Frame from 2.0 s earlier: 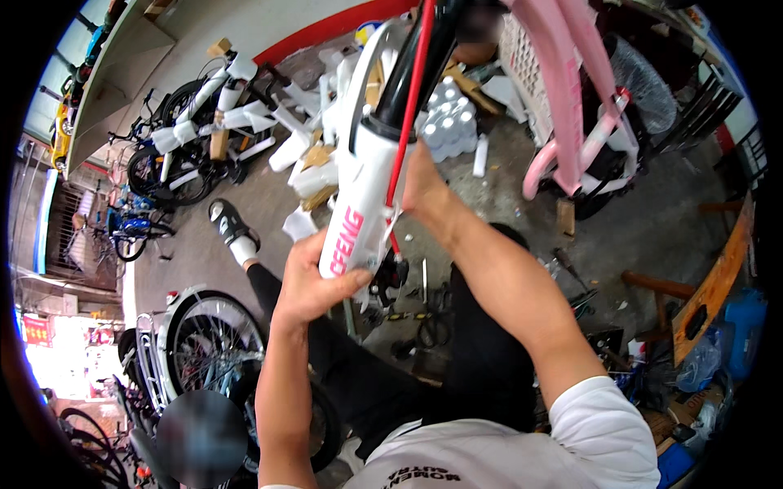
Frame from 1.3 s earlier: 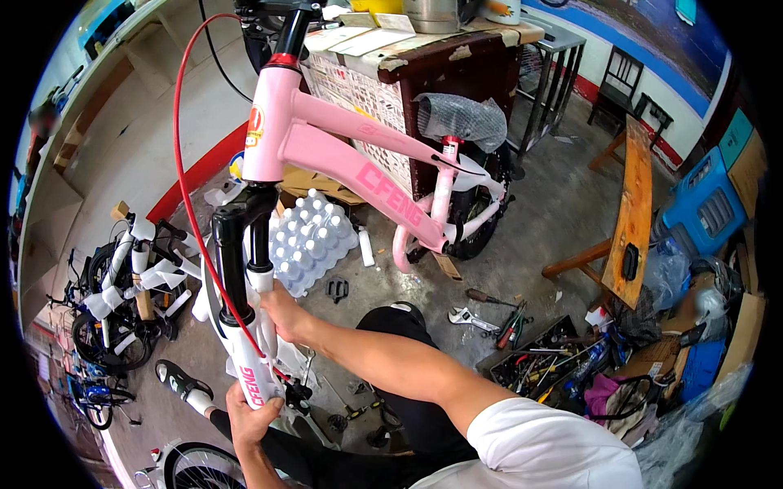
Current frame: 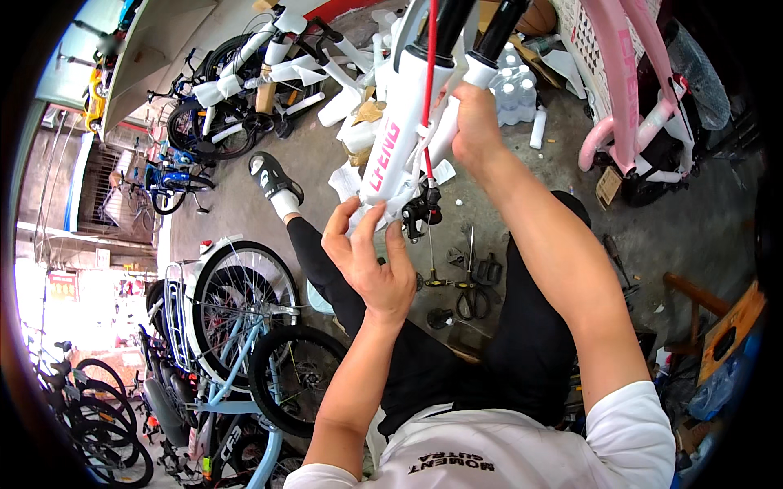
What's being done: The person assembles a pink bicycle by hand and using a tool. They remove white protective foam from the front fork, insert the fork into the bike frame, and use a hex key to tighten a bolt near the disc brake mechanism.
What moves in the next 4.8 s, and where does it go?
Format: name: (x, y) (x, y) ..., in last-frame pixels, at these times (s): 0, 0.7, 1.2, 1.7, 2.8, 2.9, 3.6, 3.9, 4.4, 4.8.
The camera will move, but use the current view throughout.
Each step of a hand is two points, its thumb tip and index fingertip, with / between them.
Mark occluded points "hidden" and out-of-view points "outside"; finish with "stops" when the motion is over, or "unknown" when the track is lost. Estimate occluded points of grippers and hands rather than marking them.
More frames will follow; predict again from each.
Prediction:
white bicycle front fork: (404, 122) (452, 123) (469, 123) (472, 114) (496, 104) (506, 105) (491, 125) (463, 128) stops
gray and yellow T-handle hex key: (470, 279) hidden hidden hidden (470, 278) (473, 277) (423, 258) (340, 268) (389, 258) (378, 254)
left hand: (393, 222)/(377, 206) (452, 243)/(436, 219) (458, 254)/(438, 223) (416, 244)/(386, 221) (473, 299)/(470, 289) (474, 300)/(474, 283) (439, 267)/(426, 252) (367, 277)/(332, 259) (413, 275)/(396, 256) (402, 263)/(376, 247)
right hand: (441, 84)/(446, 95) (463, 84)/(443, 74) (478, 64)/(453, 67) (472, 66)/(454, 67) (496, 65)/(465, 69) (487, 63)/(466, 69) (474, 79)/(474, 95) (463, 64)/(444, 69) (469, 68)/(448, 72) (469, 67)/(451, 72)

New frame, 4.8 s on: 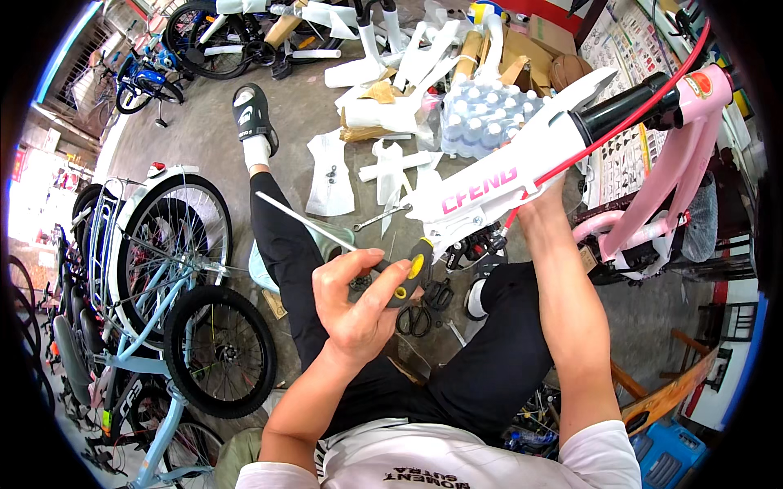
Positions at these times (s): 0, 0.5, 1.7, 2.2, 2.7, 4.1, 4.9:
white bicycle front fork: (511, 174) (511, 169) (478, 131) (468, 125) (456, 123) (446, 129) (448, 128)
gray and yellow T-handle hex key: (398, 271) (395, 270) (376, 216) (396, 211) (361, 210) (328, 212) (287, 218)
left hand: (411, 285)/(403, 265) (410, 282)/(395, 256) (370, 291)/(373, 281) (503, 329)/(537, 238) (323, 237)/(312, 198) (326, 218)/(323, 202) (275, 225)/(272, 210)
right hand: (550, 120)/(529, 114) (551, 121)/(525, 109) (511, 112)/(507, 100) (505, 111)/(499, 104) (499, 108)/(497, 111) (492, 117)/(488, 119) unknown

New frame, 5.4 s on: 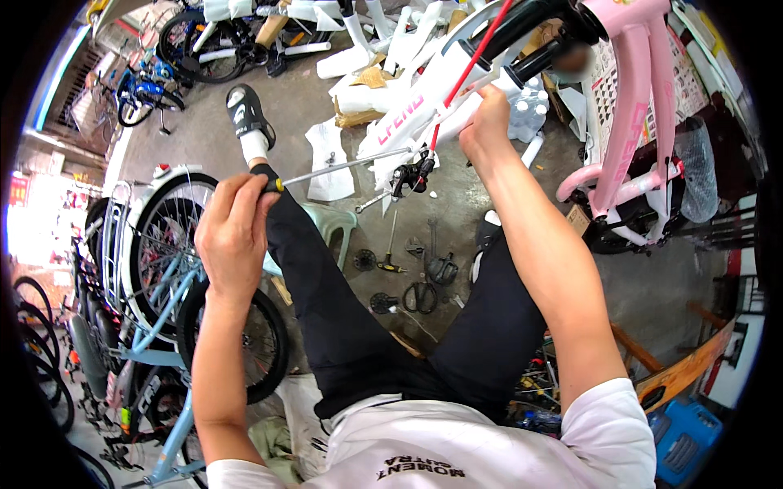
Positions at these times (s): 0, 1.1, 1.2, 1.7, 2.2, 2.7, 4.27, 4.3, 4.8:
white bicycle front fork: (426, 98) (479, 95) (480, 97) (477, 95) (475, 99) stops
gray and yellow T-handle hex key: (272, 185) (254, 232) (252, 238) (275, 263) (287, 224) (272, 211) (301, 230) (299, 222) (279, 197)
left hand: (266, 195)/(260, 179) (286, 236)/(276, 222) (289, 240)/(278, 226) (290, 208)/(324, 200) (272, 246)/(288, 195) (276, 221)/(278, 176) (356, 179)/(358, 163) (355, 180)/(358, 163) (348, 176)/(350, 153)
right hand: (469, 80)/(467, 84) (496, 62)/(460, 61) (498, 61)/(458, 62) (491, 59)/(454, 61) stops

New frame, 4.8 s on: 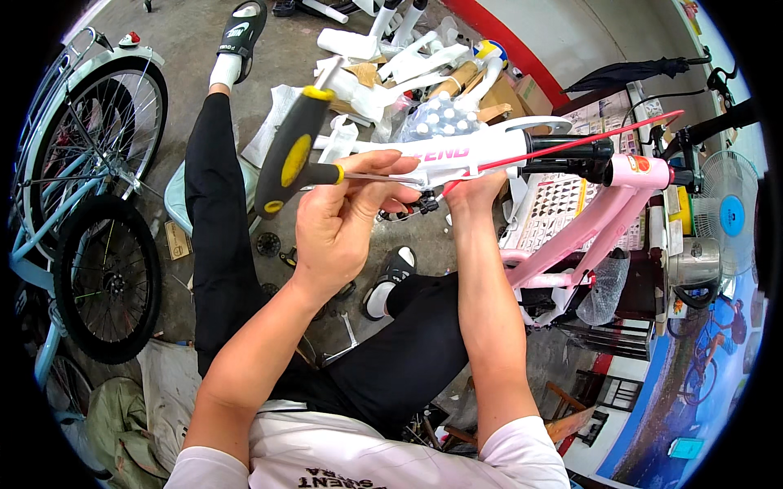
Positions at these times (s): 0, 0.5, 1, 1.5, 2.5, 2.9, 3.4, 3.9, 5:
white bicycle front fork: (468, 155) (466, 154) (484, 162) (495, 165) (493, 164) (489, 162) (493, 168) (489, 178) (467, 173)
gray and yellow T-handle hex key: (297, 159) (269, 152) (292, 231) (278, 227) stops
left hand: (381, 179)/(390, 156) (312, 183)/(317, 181) (314, 233)/(309, 234) (379, 184)/(388, 189) (380, 185)/(387, 193) (380, 191)/(386, 198) (377, 192)/(372, 196) (380, 192)/(375, 195) (372, 181)/(384, 175)

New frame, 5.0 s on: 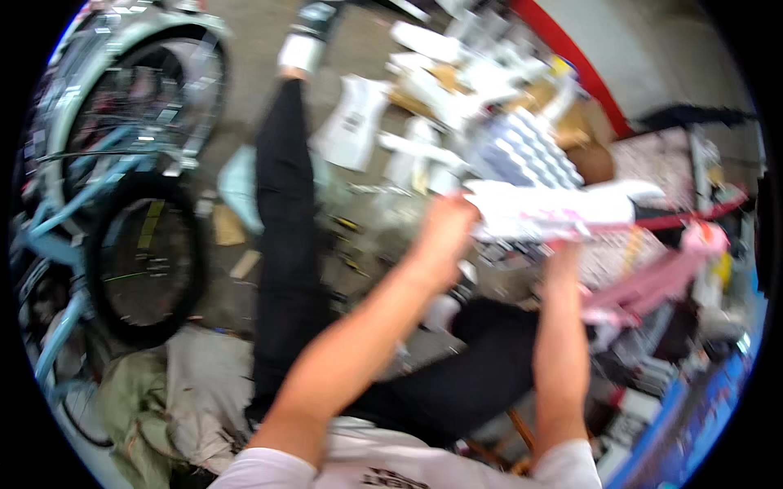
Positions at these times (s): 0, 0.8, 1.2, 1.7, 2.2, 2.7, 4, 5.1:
white bicycle front fork: (557, 210) (569, 212) (564, 220) (566, 214) (570, 203) (563, 199) (529, 172) (523, 197)
left hand: (485, 211)/(496, 206) (501, 224)/(518, 191) (508, 229)/(527, 208) (504, 219)/(515, 202) (511, 205)/(519, 192) (451, 210)/(444, 203) (495, 164)/(495, 151) (527, 215)/(531, 214)
right hand: (586, 198)/(565, 182) (589, 210)/(575, 196) (591, 211)/(574, 200) (600, 200)/(581, 177) (599, 195)/(574, 173) (602, 191)/(572, 165) (560, 184)/(557, 187) (560, 202)/(556, 204)

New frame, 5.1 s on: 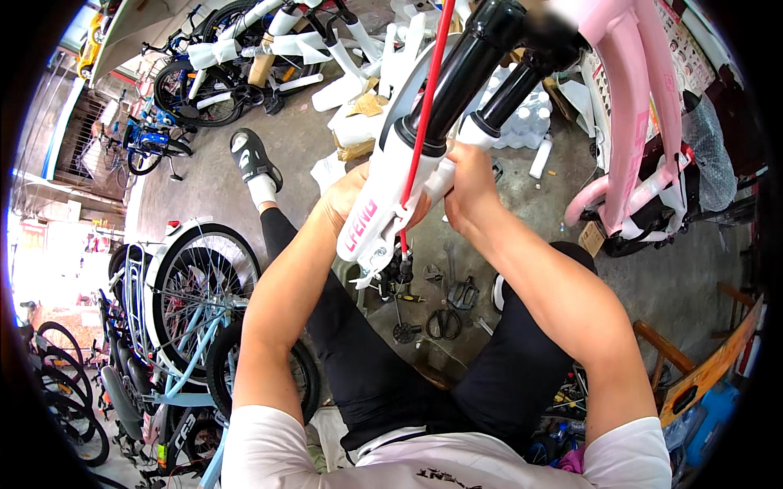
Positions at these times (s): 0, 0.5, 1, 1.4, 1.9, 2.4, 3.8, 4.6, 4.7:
white bicycle front fork: (391, 183) (400, 184) (392, 181) (390, 182) (424, 169) (430, 161) (433, 164) (433, 165) (435, 170)
left hand: (402, 195)/(420, 183) (391, 198)/(415, 172) (416, 203)/(423, 185) (379, 176)/(381, 170) (385, 264)/(374, 252) (395, 259)/(379, 251) (389, 274)/(384, 272) (346, 213)/(377, 217) (353, 209)/(383, 212)
right hand: (434, 147)/(434, 152) (439, 143)/(438, 150) (435, 147)/(435, 150) (429, 146)/(429, 150) (451, 138)/(447, 140) (450, 132)/(434, 124) (448, 136)/(434, 123) (445, 143)/(431, 125) (448, 146)/(435, 127)

